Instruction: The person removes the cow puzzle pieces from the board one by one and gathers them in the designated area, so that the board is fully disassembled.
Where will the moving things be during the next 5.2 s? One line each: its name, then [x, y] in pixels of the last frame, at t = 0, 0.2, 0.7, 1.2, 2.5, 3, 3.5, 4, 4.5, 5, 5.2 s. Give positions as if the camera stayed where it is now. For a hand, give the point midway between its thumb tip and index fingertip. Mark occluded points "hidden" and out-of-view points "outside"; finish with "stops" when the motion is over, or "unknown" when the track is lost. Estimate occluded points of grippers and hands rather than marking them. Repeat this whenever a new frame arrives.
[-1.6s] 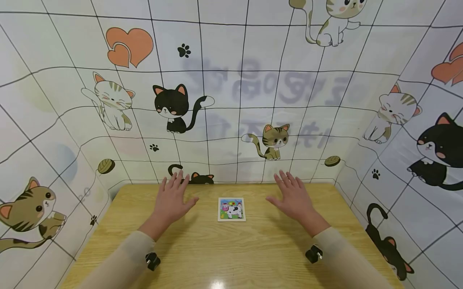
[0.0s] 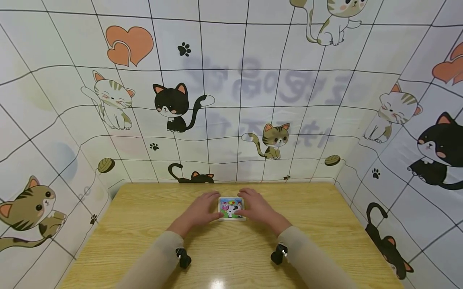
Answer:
right hand: [239, 204] [235, 205] [228, 204] stops

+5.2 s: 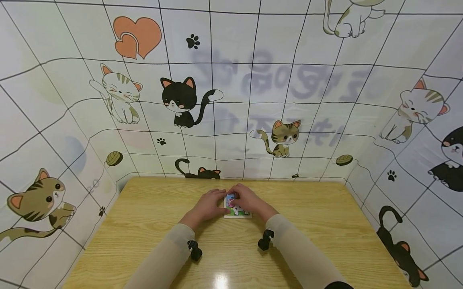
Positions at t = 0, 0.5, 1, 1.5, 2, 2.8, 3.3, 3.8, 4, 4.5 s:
blue and pink corner puzzle piece: [230, 197] [230, 196] [235, 195] [247, 194] [257, 194] [263, 192] [263, 194] stops
right hand: [232, 199] [232, 197] [238, 196] [249, 195] [260, 194] [265, 193] stops

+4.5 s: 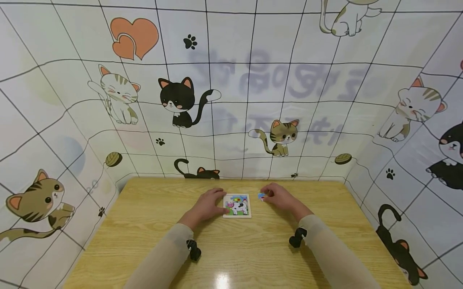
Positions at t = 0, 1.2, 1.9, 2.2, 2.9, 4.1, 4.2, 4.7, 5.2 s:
right hand: [265, 196] [235, 199] [235, 202] [235, 202] [236, 199] stops

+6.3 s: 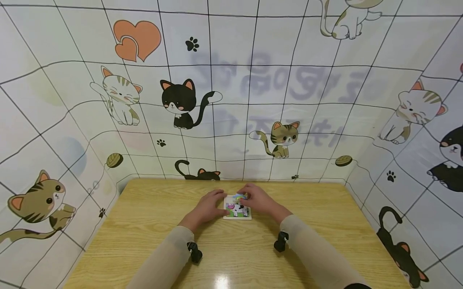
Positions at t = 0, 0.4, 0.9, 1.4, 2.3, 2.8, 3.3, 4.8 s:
blue and yellow edge puzzle piece: [240, 197] [247, 198] [255, 198] [266, 196] [274, 196] [274, 196] [273, 197] hidden
right hand: [241, 198] [248, 200] [258, 199] [269, 198] [278, 197] [278, 198] [277, 199] [268, 199]

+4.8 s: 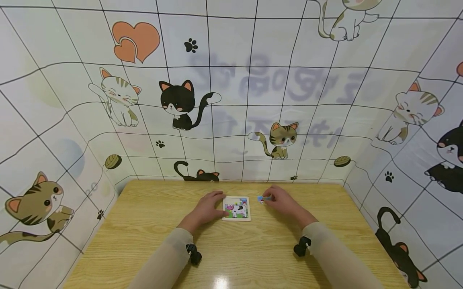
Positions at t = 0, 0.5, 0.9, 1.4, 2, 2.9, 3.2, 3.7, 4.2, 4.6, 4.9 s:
right hand: [267, 200] [256, 202] [246, 203] [244, 205] [244, 206] [243, 202] [243, 202] [244, 201] [245, 201] [248, 200] [252, 199]

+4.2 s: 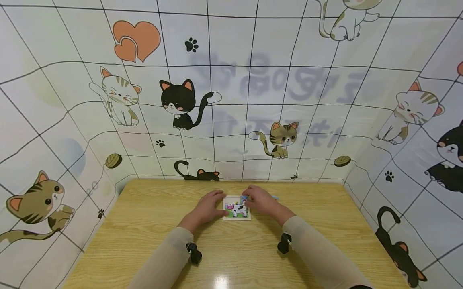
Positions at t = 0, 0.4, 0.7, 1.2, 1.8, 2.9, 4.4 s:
blue and white corner puzzle piece: [245, 197] [246, 197] [250, 197] [255, 197] [264, 197] [280, 195] [285, 198]
right hand: [246, 200] [248, 200] [252, 199] [256, 198] [267, 198] [282, 196] [287, 199]

